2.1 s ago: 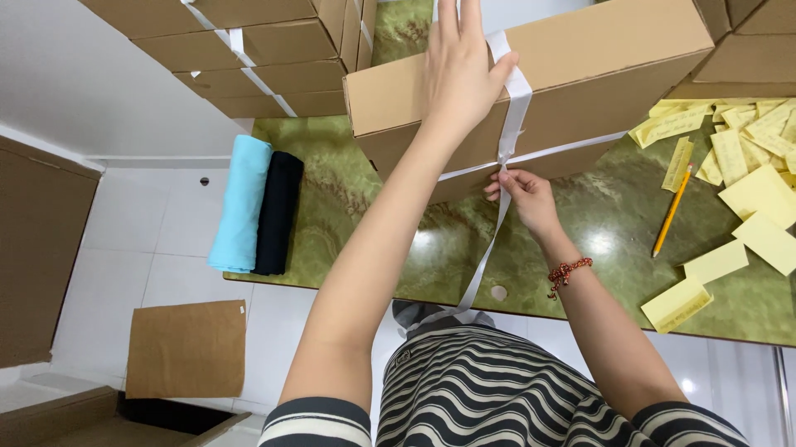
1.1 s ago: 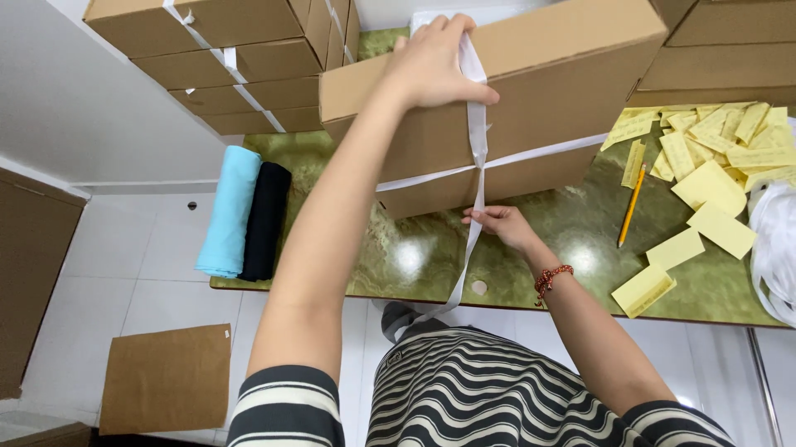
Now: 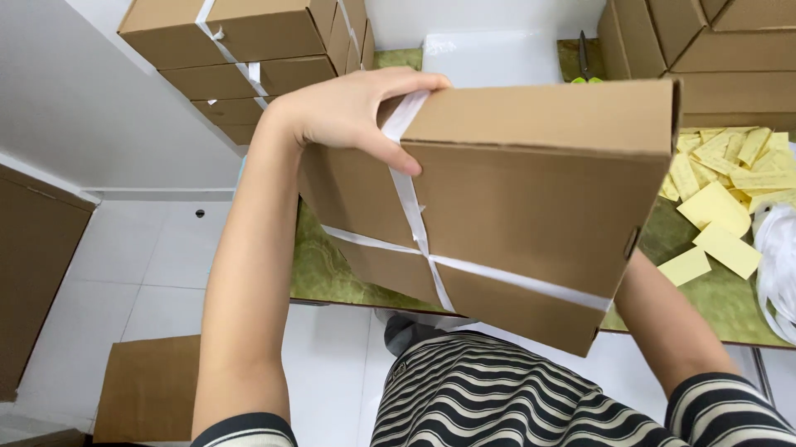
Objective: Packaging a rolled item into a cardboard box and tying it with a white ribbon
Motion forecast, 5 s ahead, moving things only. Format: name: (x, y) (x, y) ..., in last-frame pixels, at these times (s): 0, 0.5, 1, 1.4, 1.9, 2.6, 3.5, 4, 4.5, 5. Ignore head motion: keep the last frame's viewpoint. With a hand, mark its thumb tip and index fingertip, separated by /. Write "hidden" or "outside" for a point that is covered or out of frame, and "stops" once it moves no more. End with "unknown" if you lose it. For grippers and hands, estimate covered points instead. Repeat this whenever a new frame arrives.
brown cardboard box: (488, 209) (469, 213) (487, 187) (488, 183) stops
white ribbon: (427, 253) (498, 146) (478, 139) (495, 158) (495, 166) (491, 165) (487, 163) (485, 162) (485, 167) (495, 165)
left hand: (413, 172)/(448, 92) (441, 248)/(476, 172) (467, 250)/(492, 216) (490, 248)/(503, 234) (487, 240)/(484, 211) (485, 222)/(487, 197) stops
right hand: (544, 176)/(531, 167) (536, 59)/(529, 57) (542, 51)/(535, 45) (512, 170)/(508, 161) (492, 290)/(490, 255) (475, 160)/(476, 145) unknown

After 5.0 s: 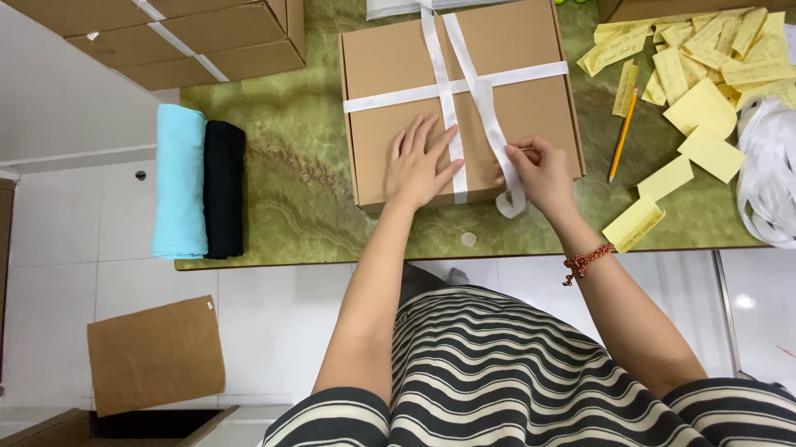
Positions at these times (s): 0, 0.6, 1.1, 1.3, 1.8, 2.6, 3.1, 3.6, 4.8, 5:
white ribbon: (470, 89) (459, 94) (469, 95) (487, 92) (510, 95) (479, 84) (476, 73) (442, 62) (453, 74) (463, 82)
left hand: (463, 160)/(455, 127) (461, 134)/(459, 127) (496, 102)/(494, 101) (503, 85)/(506, 77) (516, 45)/(517, 32) (517, 92)/(507, 119) (464, 57)/(461, 69) (436, 42)/(440, 35) (456, 119)/(462, 99) (477, 158)/(480, 141)
right hand: (501, 151)/(501, 148) (491, 155)/(491, 134) (494, 163)/(497, 143) (492, 170)/(486, 172) (504, 184)/(508, 197) (491, 151)/(490, 137) (503, 78)/(504, 83) (466, 26)/(472, 30) (467, 108)/(469, 106) (487, 120)/(484, 119)

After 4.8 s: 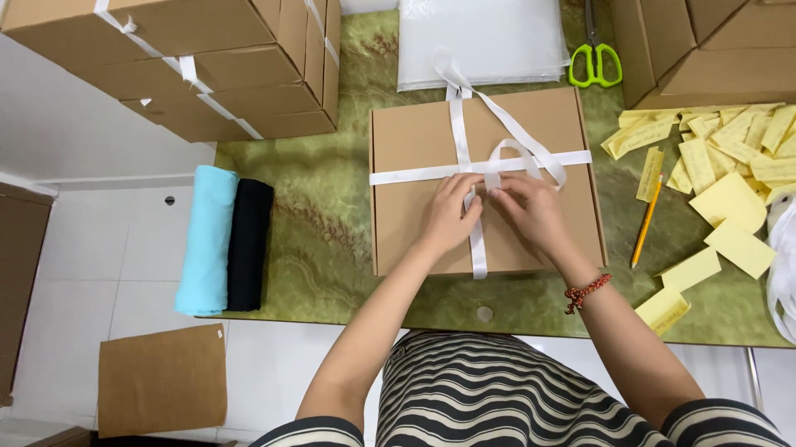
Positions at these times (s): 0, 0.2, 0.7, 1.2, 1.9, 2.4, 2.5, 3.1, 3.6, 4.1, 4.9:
white ribbon: (480, 168) (489, 172) (485, 191) (491, 201) (483, 218) (485, 216) (484, 211) (482, 189) (478, 179) (478, 174) (472, 178)
left hand: (480, 202)/(487, 185) (499, 240)/(502, 224) (500, 245)/(505, 251) (516, 271)/(524, 266) (547, 365)/(548, 373) (552, 408)/(550, 404) (536, 400)/(535, 393) (488, 259)/(485, 254) (487, 228)/(474, 206) (497, 246)/(488, 234) (466, 228)/(458, 212)
right hand: (492, 192)/(494, 190) (510, 206)/(507, 205) (501, 277)/(491, 253) (496, 315)/(492, 283) (517, 287)/(495, 269) (491, 279)/(503, 251) (495, 279)/(505, 254) (511, 291)/(505, 273) (508, 295)/(504, 288) (500, 195)/(505, 191) (470, 206)/(476, 204)

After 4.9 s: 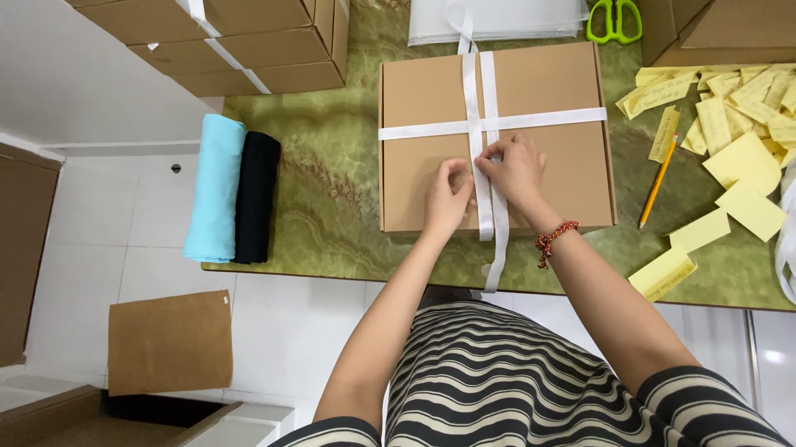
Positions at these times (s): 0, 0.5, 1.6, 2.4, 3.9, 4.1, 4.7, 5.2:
white ribbon: (481, 130) (486, 134) (469, 146) (488, 151) (482, 144) (484, 137) (485, 121) (482, 116)
left hand: (474, 180)/(466, 165) (478, 156)/(469, 145) (470, 149)/(467, 154) (485, 149)/(491, 161) (456, 141)/(459, 134) (467, 123)/(462, 106) (493, 53)/(480, 46) (485, 25)/(479, 39)
right hand: (478, 161)/(485, 159) (480, 176)/(489, 153) (481, 247)/(477, 242) (488, 208)/(484, 194) (488, 163)/(470, 167) (487, 154)/(470, 159) (482, 89)/(493, 101) (481, 85)/(485, 90)

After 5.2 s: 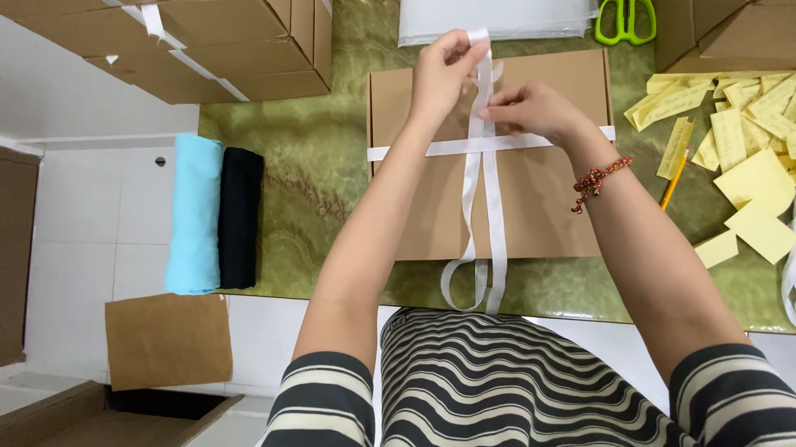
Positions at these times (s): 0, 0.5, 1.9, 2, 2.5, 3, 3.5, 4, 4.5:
white ribbon: (481, 145) (482, 146) (485, 142) (486, 142) (494, 144) (493, 145) (489, 152) (502, 174) (501, 174)
left hand: (485, 47)/(478, 62) (496, 60)/(485, 78) (492, 162)/(491, 164) (494, 163)/(496, 164) (511, 160)/(495, 160) (496, 167)/(478, 169) (479, 165)/(488, 149) (474, 188)/(494, 168) (487, 181)/(496, 173)
right hand: (480, 110)/(484, 115) (498, 35)/(490, 34) (477, 77)/(481, 88) (477, 76)/(482, 89) (495, 75)/(492, 88) (496, 66)/(491, 80) (545, 83)/(540, 99) (683, 149)/(684, 149) (532, 181)/(542, 177)

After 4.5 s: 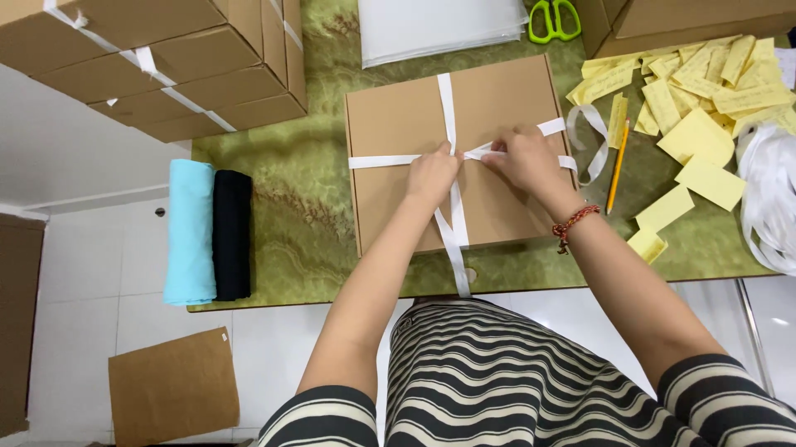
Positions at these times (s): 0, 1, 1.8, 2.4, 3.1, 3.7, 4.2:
white ribbon: (463, 155) (455, 166) (454, 181) (455, 181) (456, 185) (454, 184) (457, 178)
left hand: (451, 163)/(459, 157) (450, 167)/(455, 168) (418, 198)/(412, 206) (430, 123)/(437, 139) (457, 171)/(464, 171) (467, 186)/(469, 172) (461, 170)/(468, 160)
right hand: (489, 156)/(498, 152) (509, 171)/(501, 184) (511, 147)/(513, 159) (496, 157)/(493, 168) (476, 173)/(469, 172) (469, 184)/(452, 176) (467, 180)/(470, 165)

